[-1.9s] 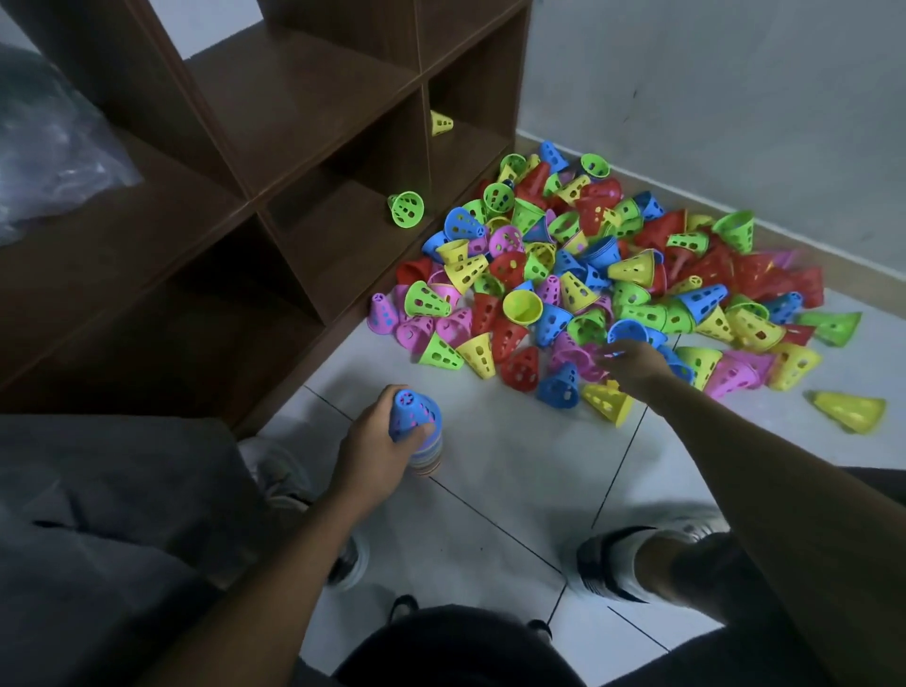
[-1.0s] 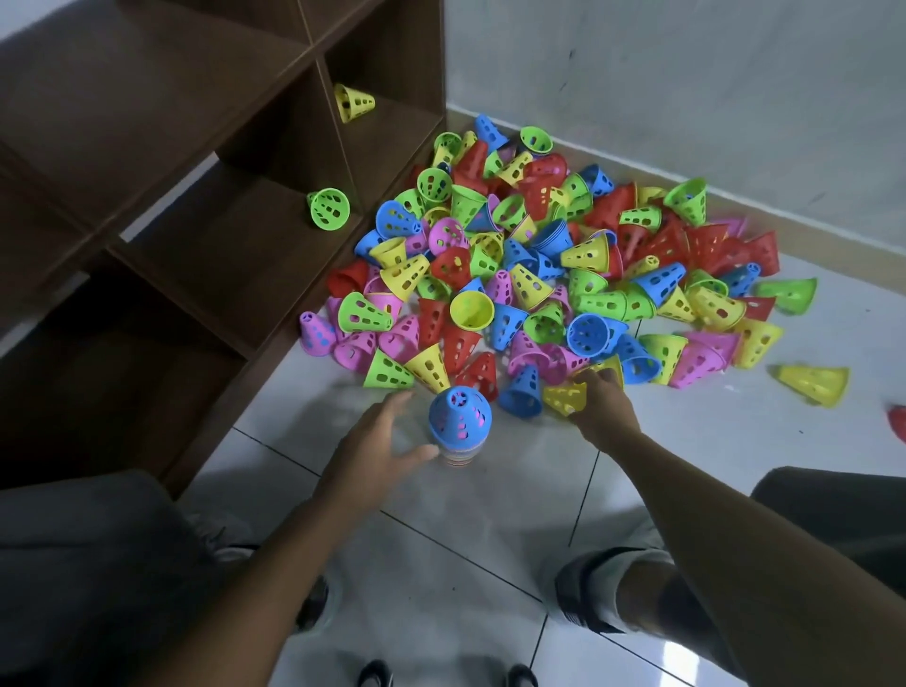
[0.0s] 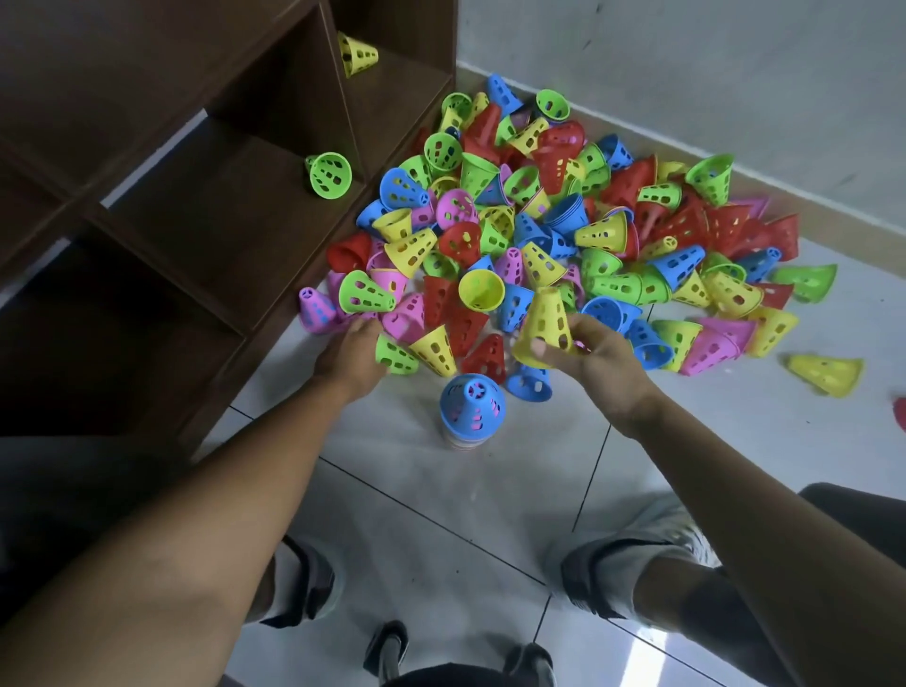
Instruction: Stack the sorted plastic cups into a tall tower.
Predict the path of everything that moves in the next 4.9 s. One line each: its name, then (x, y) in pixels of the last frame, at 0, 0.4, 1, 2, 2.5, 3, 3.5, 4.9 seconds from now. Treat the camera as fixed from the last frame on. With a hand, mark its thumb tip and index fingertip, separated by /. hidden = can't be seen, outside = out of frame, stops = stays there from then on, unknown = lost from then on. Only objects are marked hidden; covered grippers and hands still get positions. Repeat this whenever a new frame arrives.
yellow perforated cup: (544, 329) (477, 357) (468, 402) hidden hidden hidden hidden hidden
green perforated cup: (395, 357) (390, 381) (415, 325) (476, 404) (470, 405) (470, 405) (470, 405) hidden
blue perforated cup: (529, 382) (529, 382) (529, 382) (527, 383) (527, 397) (526, 371) (502, 306) (478, 432)
yellow perforated cup: (435, 350) (435, 350) (435, 350) (435, 350) (435, 350) (440, 355) (428, 369) (480, 382)
left hand: (383, 371)/(377, 336) (378, 388)/(377, 352) (428, 320)/(412, 317) (471, 424)/(466, 370) (436, 364)/(424, 353) (421, 368)/(420, 361) (420, 384)/(407, 362) (482, 430)/(493, 363)
right hand: (533, 345)/(538, 333) (474, 389)/(484, 346) (475, 434)/(480, 372) (516, 411)/(520, 368) (511, 414)/(531, 402) (525, 383)/(540, 369) (505, 358)/(490, 317) (530, 399)/(518, 347)

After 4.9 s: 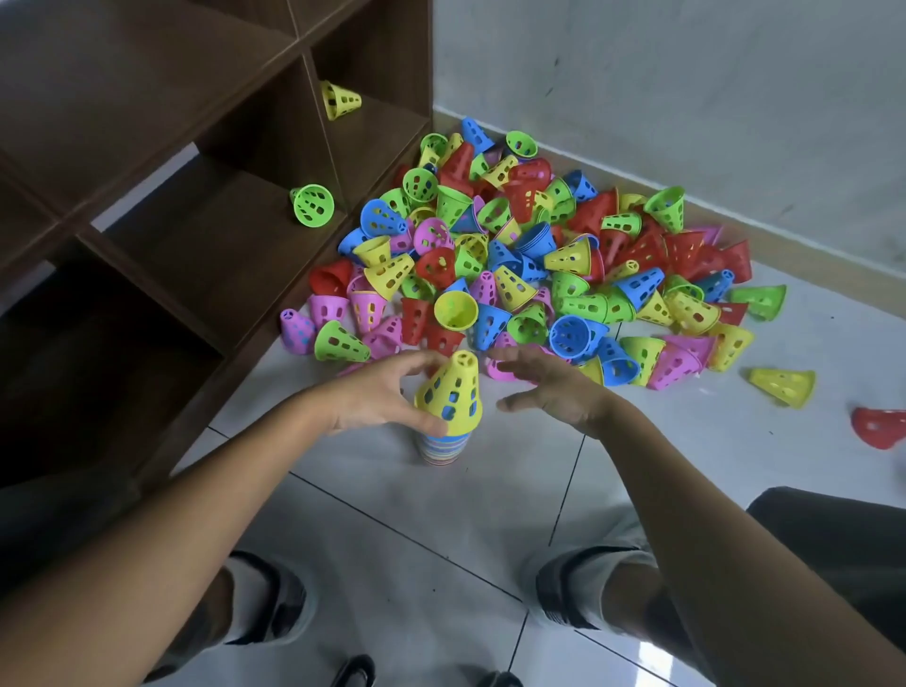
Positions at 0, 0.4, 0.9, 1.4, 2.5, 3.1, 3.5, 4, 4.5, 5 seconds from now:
yellow perforated cup: (452, 394) (443, 412) (447, 427) (447, 427) (447, 427) hidden hidden hidden hidden hidden
red perforated cup: (461, 369) (461, 369) (463, 381) (461, 332) (433, 404) hidden hidden hidden hidden hidden
pink perforated cup: (344, 344) (344, 344) (348, 365) (348, 379) (387, 314) (449, 396) (444, 414) stops
green perforated cup: (340, 343) (340, 343) (340, 343) (340, 343) (340, 343) (340, 343) (340, 343) (346, 363) (342, 375) (378, 318)
pink perforated cup: (508, 357) (508, 357) (508, 357) (508, 357) (508, 357) (508, 357) (508, 357) (507, 360) (508, 369) (492, 343)
left hand: (449, 435)/(460, 372) (436, 439)/(446, 376) (365, 399)/(350, 366) (365, 388)/(345, 385) (387, 315)/(391, 314) (453, 415)/(438, 368) (417, 434)/(402, 380) (362, 397)/(353, 359) (331, 403)/(326, 371) (388, 340)/(379, 334)
right hand: (498, 409)/(487, 360) (474, 346)/(470, 350) (458, 351)/(454, 371) (470, 346)/(475, 344) (449, 430)/(424, 385) (553, 339)/(547, 322) (546, 374)/(538, 352) (508, 395)/(506, 350) (488, 388)/(504, 370) (483, 337)/(500, 322)

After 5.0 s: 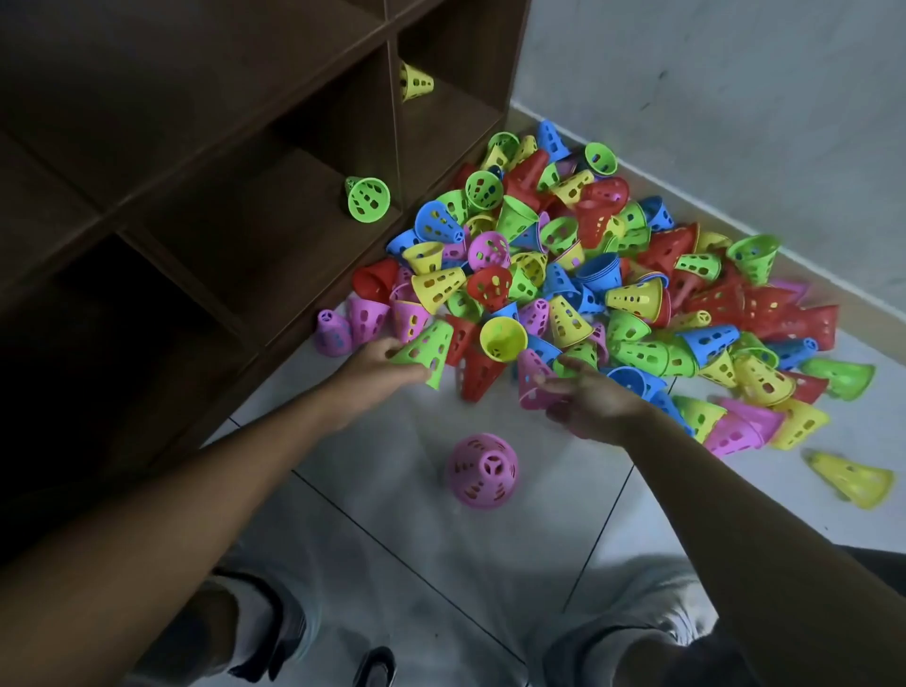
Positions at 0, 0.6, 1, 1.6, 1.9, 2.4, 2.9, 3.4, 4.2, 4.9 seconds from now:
green perforated cup: (426, 351) (495, 481) (489, 504) hidden hidden hidden hidden hidden hidden hidden
pink perforated cup: (537, 380) (560, 374) (540, 383) (479, 457) (482, 463) (483, 468) (483, 468) (483, 468) (483, 468) hidden
blue perforated cup: (628, 382) (628, 382) (628, 382) (628, 382) (628, 382) (617, 391) (612, 387) (615, 379) (497, 373) (485, 456)
pink cup with blue cup inside: (333, 333) (333, 333) (333, 333) (333, 333) (336, 334) (342, 336) (340, 338) (343, 369) (344, 407) (370, 415)
left hand: (432, 374)/(422, 362) (482, 492)/(499, 420) (463, 504)/(488, 438) (366, 396)/(365, 368) (366, 364)/(364, 344) (349, 359)/(341, 308) (340, 365)/(333, 330) (338, 386)/(333, 362) (349, 419)/(334, 400) (365, 418)/(371, 408)
right hand: (532, 380)/(550, 361) (563, 367)/(545, 356) (528, 430)/(530, 370) (475, 506)/(470, 441) (508, 506)/(491, 423) (578, 411)/(603, 366) (584, 396)/(606, 367) (594, 393)/(616, 376) (507, 442)/(473, 389) (515, 503)/(477, 425)

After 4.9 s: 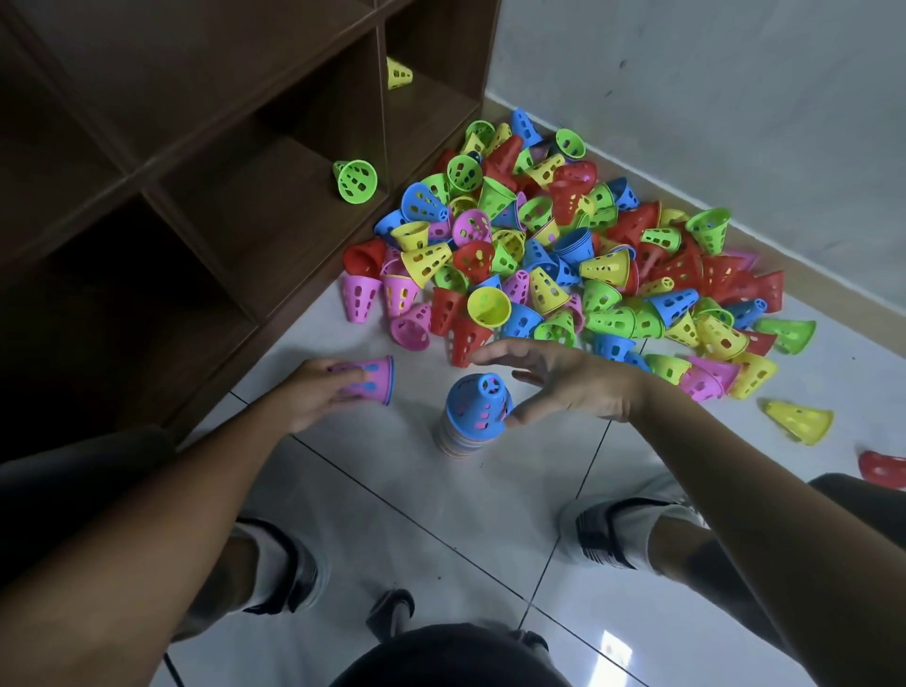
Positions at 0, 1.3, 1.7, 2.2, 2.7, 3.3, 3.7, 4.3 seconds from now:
pink cup with blue cup inside: (368, 380) (482, 402) (480, 407) (480, 407) (480, 407) (480, 407) hidden hidden
pink perforated cup: hidden (568, 384) (557, 389) (546, 386) (538, 281) (510, 317) (486, 392) (487, 420)
pink perforated cup: (411, 327) (411, 327) (411, 327) (417, 326) (419, 347) (421, 340) (429, 306) (495, 356)
left hand: (365, 379)/(369, 372) (461, 420)/(493, 361) (420, 345)/(416, 312) (424, 318)/(410, 329) (434, 348)/(396, 334) (436, 342)/(411, 349) (441, 315)/(436, 308) (495, 386)/(510, 340)
right hand: (510, 427)/(473, 366) (564, 391)/(569, 360) (547, 394)/(549, 377) (535, 386)/(555, 380) (553, 295)/(572, 285) (506, 362)/(492, 308) (490, 425)/(469, 372) (554, 392)/(539, 349)

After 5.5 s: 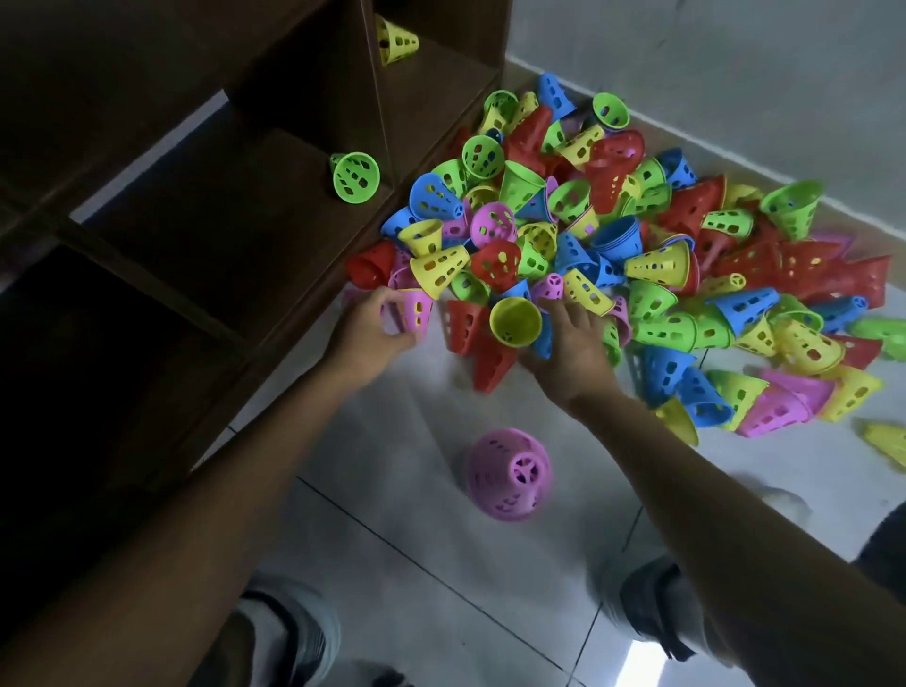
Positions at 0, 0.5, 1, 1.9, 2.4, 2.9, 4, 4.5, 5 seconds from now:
green cup with yellow cup inside: (515, 322) (507, 321) (514, 323) (559, 243) (581, 312) (520, 450) hidden hidden hidden
pink cup with yellow cup inside: (412, 312) (420, 319) (431, 333) (470, 288) (473, 292) (491, 318) (507, 470) stops
yellow perforated cup: (675, 421) (675, 421) (675, 421) (675, 421) (675, 421) (675, 421) (675, 421) (670, 431) (658, 432)
left hand: (421, 340)/(408, 304) (423, 343)/(408, 305) (416, 334)/(407, 339) (452, 278)/(459, 275) (448, 274)/(477, 299) (495, 355)/(507, 329) (506, 549)/(523, 427) (473, 385)/(472, 326) (494, 368)/(496, 331)
right hand: (518, 352)/(542, 298) (488, 353)/(514, 282) (501, 349)/(521, 285) (540, 257)/(563, 263) (574, 351)/(562, 341) (493, 525)/(536, 429) (625, 449)/(655, 389) (660, 444)/(673, 404) (672, 433)/(674, 415)

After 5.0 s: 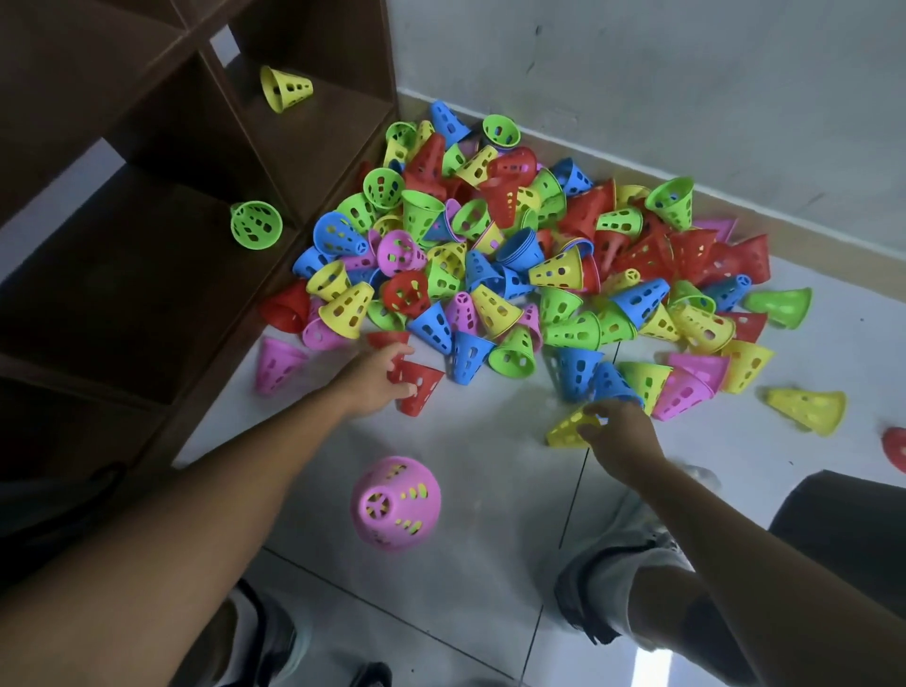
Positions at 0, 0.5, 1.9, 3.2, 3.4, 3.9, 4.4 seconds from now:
yellow perforated cup: (572, 429) (538, 415) (404, 467) hidden hidden hidden hidden
red perforated cup: (418, 387) (413, 403) (369, 282) (390, 503) stops
left hand: (411, 391)/(411, 355) (408, 382)/(404, 388) (341, 326)/(340, 322) (349, 510)/(336, 506) (343, 442)/(333, 439) (382, 367)/(378, 364) (392, 366)/(386, 323)
right hand: (583, 429)/(586, 411) (561, 405)/(555, 394) (422, 540)/(393, 440) (478, 491)/(457, 421) (495, 443)/(489, 409) (505, 368)/(519, 342) (496, 337)/(522, 317)

